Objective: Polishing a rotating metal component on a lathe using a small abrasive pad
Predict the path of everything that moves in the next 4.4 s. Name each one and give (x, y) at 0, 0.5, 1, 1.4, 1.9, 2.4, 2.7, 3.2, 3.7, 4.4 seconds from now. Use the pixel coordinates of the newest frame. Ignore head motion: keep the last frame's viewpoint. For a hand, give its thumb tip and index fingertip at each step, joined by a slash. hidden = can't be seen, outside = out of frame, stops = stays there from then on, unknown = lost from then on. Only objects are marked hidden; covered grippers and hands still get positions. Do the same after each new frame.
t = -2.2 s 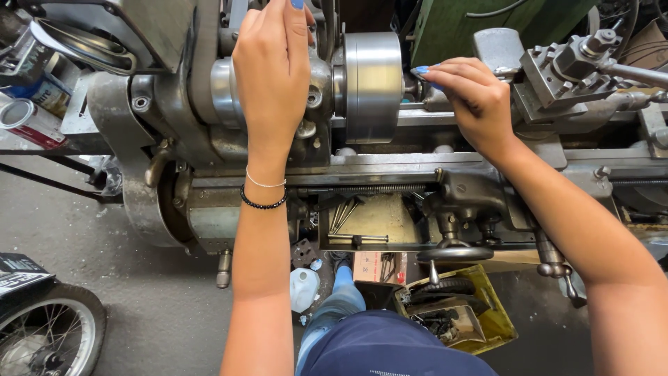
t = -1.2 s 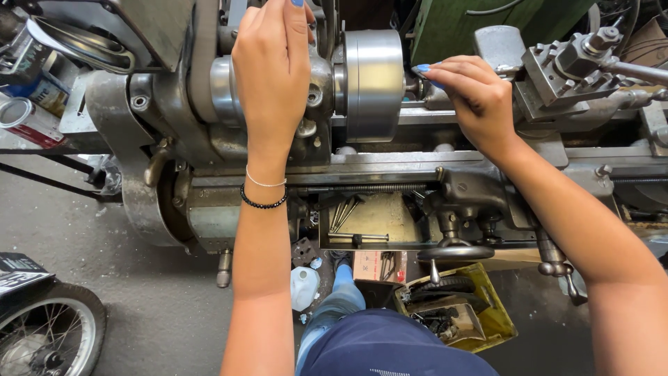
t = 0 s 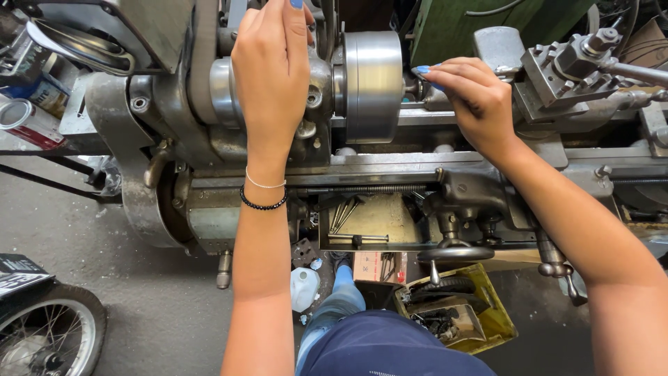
right hand: (440, 79)/(427, 76) (442, 78)/(427, 77) (441, 79)/(427, 78) (441, 79)/(427, 76) (446, 78)/(429, 74) (445, 72)/(439, 59) (442, 74)/(432, 65) (441, 79)/(428, 71) (444, 79)/(427, 74) (450, 77)/(426, 78)

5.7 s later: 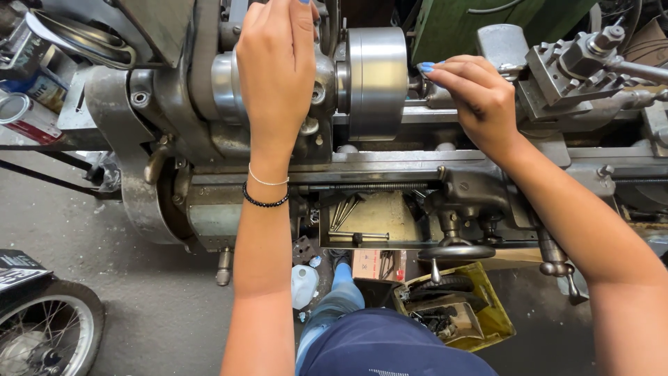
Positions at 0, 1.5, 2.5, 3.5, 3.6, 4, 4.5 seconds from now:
right hand: (453, 76)/(429, 75) (456, 77)/(430, 75) (455, 77)/(431, 71) (446, 74)/(440, 60) (445, 76)/(437, 63) (447, 79)/(434, 69) (446, 81)/(434, 70)

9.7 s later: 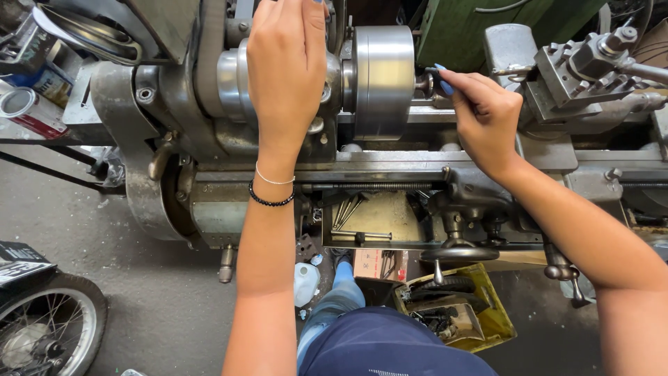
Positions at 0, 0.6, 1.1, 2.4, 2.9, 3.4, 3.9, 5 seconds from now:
small grey abrasive pad: (432, 72) (477, 50) (503, 64) (424, 74) (420, 75) stops
right hand: (455, 85)/(441, 72) (493, 50)/(489, 39) (517, 56)/(512, 46) (465, 86)/(431, 83) (460, 84)/(427, 83) (453, 90)/(427, 86) stops

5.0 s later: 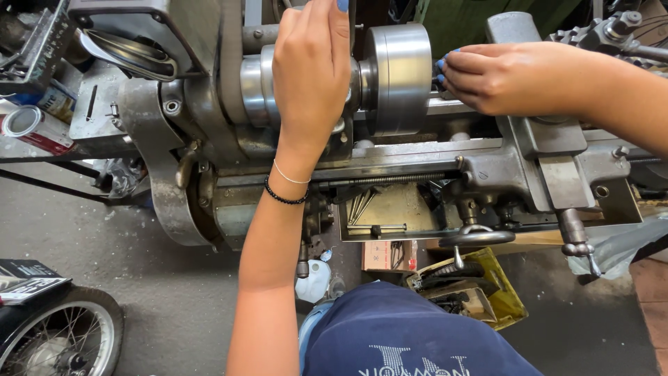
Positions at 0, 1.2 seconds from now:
right hand: (470, 81)/(449, 75) (484, 70)/(462, 62)

